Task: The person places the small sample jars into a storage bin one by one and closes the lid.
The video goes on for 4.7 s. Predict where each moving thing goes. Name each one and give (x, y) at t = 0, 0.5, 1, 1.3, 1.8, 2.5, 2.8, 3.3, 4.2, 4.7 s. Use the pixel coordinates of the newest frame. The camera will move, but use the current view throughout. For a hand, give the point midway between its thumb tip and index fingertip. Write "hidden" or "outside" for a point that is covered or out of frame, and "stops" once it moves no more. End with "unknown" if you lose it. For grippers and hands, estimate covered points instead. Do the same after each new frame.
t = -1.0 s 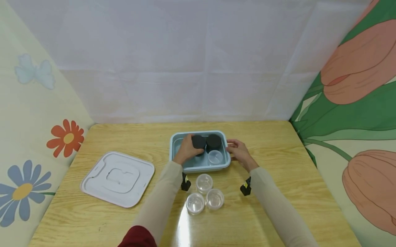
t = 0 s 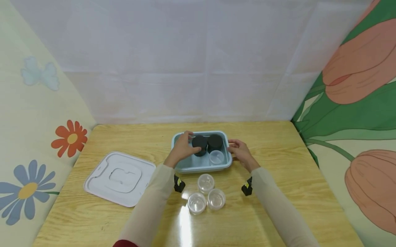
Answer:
left hand: (190, 141) (190, 145) (190, 152) (190, 157) (190, 167) (189, 184) (189, 191) (191, 199) (191, 203) (191, 203)

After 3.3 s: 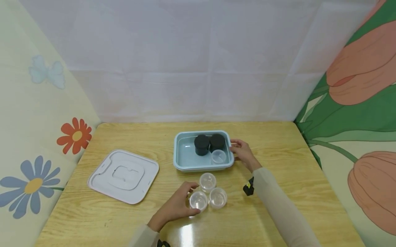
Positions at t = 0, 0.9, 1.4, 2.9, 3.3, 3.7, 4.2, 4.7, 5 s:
small clear plastic jar: (199, 202) (199, 202) (199, 202) (194, 181) (195, 171) (197, 158) (199, 151) stops
left hand: (192, 198) (193, 202) (192, 202) (188, 181) (190, 171) (192, 158) (194, 150) stops

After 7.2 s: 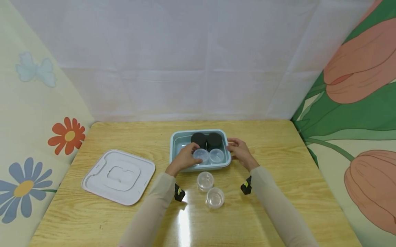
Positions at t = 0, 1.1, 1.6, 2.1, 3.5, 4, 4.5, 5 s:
left hand: (195, 155) (188, 154) (189, 159) (192, 164) (198, 180) stops

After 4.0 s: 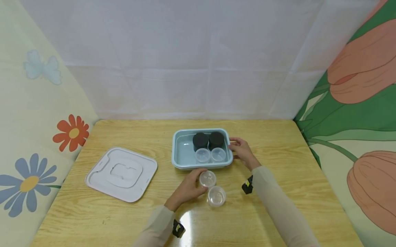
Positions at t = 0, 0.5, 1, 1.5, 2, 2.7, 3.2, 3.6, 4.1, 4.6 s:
small clear plastic jar: (207, 179) (209, 179) (208, 181) (205, 182) (202, 180) (195, 172) (193, 163) (189, 155) (187, 148) (188, 143)
left hand: (200, 179) (202, 179) (202, 181) (200, 181) (197, 180) (190, 172) (188, 163) (184, 155) (182, 147) (182, 143)

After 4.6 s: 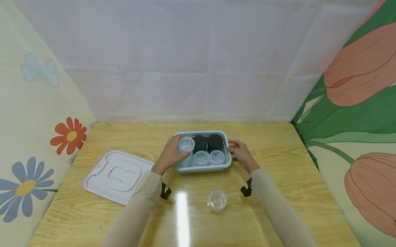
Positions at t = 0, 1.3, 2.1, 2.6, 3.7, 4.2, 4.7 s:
left hand: (181, 145) (179, 143) (180, 144) (179, 144) (183, 146) (189, 154) (195, 163)

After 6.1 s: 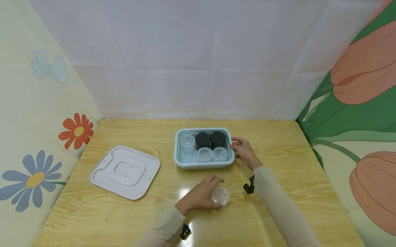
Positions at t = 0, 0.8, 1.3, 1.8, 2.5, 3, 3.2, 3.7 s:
small clear plastic jar: (220, 196) (220, 199) (221, 200) (218, 198) (204, 179) (196, 164) (194, 160) (190, 148)
left hand: (216, 193) (216, 198) (216, 200) (215, 198) (200, 179) (192, 164) (192, 160) (186, 147)

